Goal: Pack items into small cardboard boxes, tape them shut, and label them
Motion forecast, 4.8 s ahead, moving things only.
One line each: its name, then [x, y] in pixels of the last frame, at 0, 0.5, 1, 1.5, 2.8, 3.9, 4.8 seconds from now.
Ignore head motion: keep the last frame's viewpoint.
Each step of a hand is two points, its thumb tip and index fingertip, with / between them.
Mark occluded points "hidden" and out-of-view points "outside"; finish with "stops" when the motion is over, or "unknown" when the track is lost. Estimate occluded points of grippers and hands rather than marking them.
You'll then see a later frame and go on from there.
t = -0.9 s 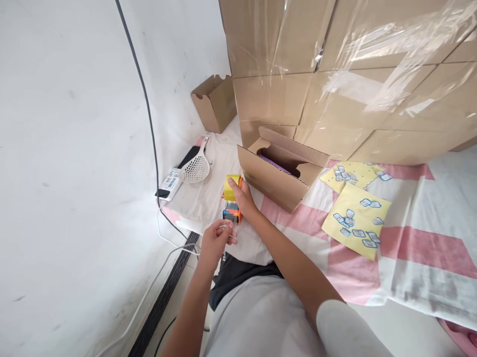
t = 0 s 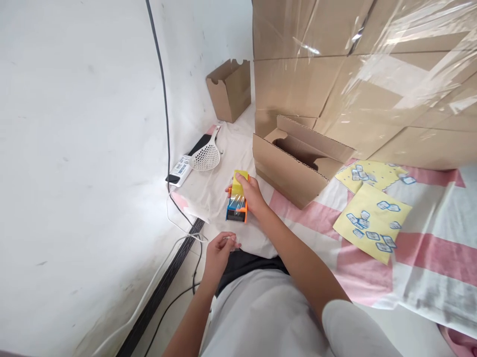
orange and blue tape dispenser with yellow roll: [238, 196] [232, 183] [225, 163] stops
strip of clear tape: [234, 230] [222, 244] [217, 239] [251, 222] [293, 150] [292, 142] [290, 155]
left hand: [236, 235]/[236, 237] [223, 238]/[222, 242] [217, 232]/[217, 235] [250, 218]/[249, 221] [288, 147]/[290, 131] [271, 136]/[286, 137] [287, 155]/[287, 143]
right hand: [234, 173]/[234, 180] [224, 155]/[225, 165] [225, 144]/[227, 154] [256, 212]/[257, 224] [304, 140]/[306, 147] [309, 127]/[310, 136] [298, 141]/[303, 145]

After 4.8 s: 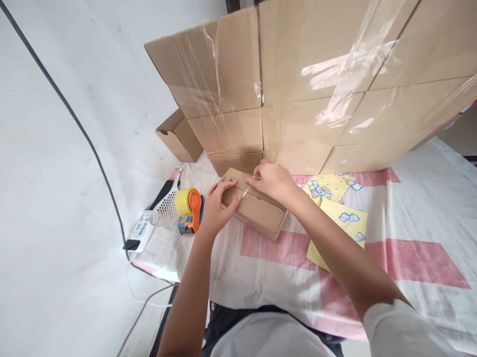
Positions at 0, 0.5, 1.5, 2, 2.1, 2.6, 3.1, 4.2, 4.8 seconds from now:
small cardboard box with purple item: [255, 205] [254, 204] [248, 199] stops
small blue and white label sticker: hidden hidden hidden hidden hidden [337, 238] [335, 231] [334, 234] [327, 232]
left hand: [239, 197]/[236, 185] [239, 196]/[239, 186] [244, 216]/[245, 205] [335, 259]/[332, 235] [330, 252]/[326, 235] [336, 240]/[334, 243] [334, 231]/[328, 233] [331, 234]/[327, 231] [326, 238]/[317, 225]
right hand: [247, 179]/[254, 180] [249, 182]/[260, 174] [366, 207]/[361, 212] [347, 221]/[343, 213] [346, 220]/[343, 212] [350, 219]/[345, 214] [341, 229]/[338, 235] [340, 236]/[338, 237] [332, 238]/[326, 239]

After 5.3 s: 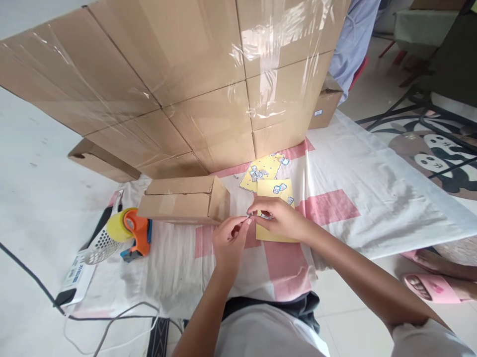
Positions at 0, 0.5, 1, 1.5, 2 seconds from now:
small blue and white label sticker: [250, 216] [224, 203] [223, 202] [223, 200] hidden
left hand: [247, 220]/[249, 222] [203, 224]/[202, 224] [187, 205]/[186, 204] stops
right hand: [254, 217]/[249, 217] [230, 201]/[229, 207] [224, 201]/[226, 199] [221, 207]/[212, 181] [220, 202]/[218, 189]

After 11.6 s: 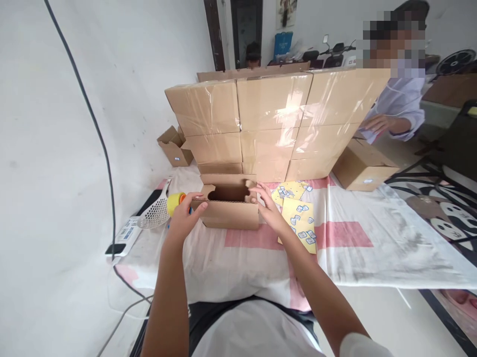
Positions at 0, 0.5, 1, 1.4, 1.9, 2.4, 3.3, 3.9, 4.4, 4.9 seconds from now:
orange and blue tape dispenser with yellow roll: [177, 205] [177, 205] [177, 205] [177, 205] [177, 205] [177, 205] [180, 209] [179, 225] [177, 249] [214, 250]
left hand: [205, 203]/[204, 197] [207, 202]/[198, 193] [210, 213]/[207, 212] [208, 200]/[199, 195] [224, 202]/[228, 188] [230, 209]/[230, 194] [187, 209]/[171, 205] [187, 228]/[173, 230] [187, 251]/[170, 256] [220, 276]/[203, 256]
right hand: [253, 199]/[249, 191] [259, 187]/[258, 174] [254, 194]/[249, 190] [255, 203]/[251, 185] [253, 202]/[254, 182] [255, 200]/[246, 193] [243, 205]/[235, 196] [238, 202]/[235, 192] [244, 203]/[236, 187] [210, 245]/[198, 249]

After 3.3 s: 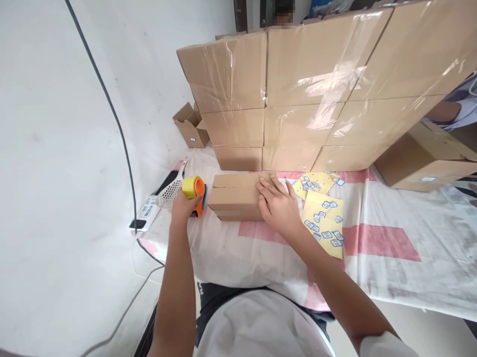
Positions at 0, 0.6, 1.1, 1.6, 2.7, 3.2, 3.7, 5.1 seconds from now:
orange and blue tape dispenser with yellow roll: [195, 193] [192, 211] [190, 236] [227, 244] [250, 243] [250, 239] hidden [256, 259]
strip of clear tape: hidden hidden hidden hidden hidden [248, 289] [245, 299] [241, 304]
left hand: [201, 194]/[187, 189] [201, 214]/[187, 215] [201, 239]/[184, 241] [232, 268]/[216, 246] [255, 274]/[252, 267] [252, 295]/[252, 299] [250, 317]/[248, 335] [234, 300]/[237, 306]
right hand: [262, 197]/[253, 186] [257, 194]/[253, 181] [264, 196]/[256, 177] [224, 241]/[211, 241] [248, 223]/[247, 231] [251, 216]/[249, 220] unknown

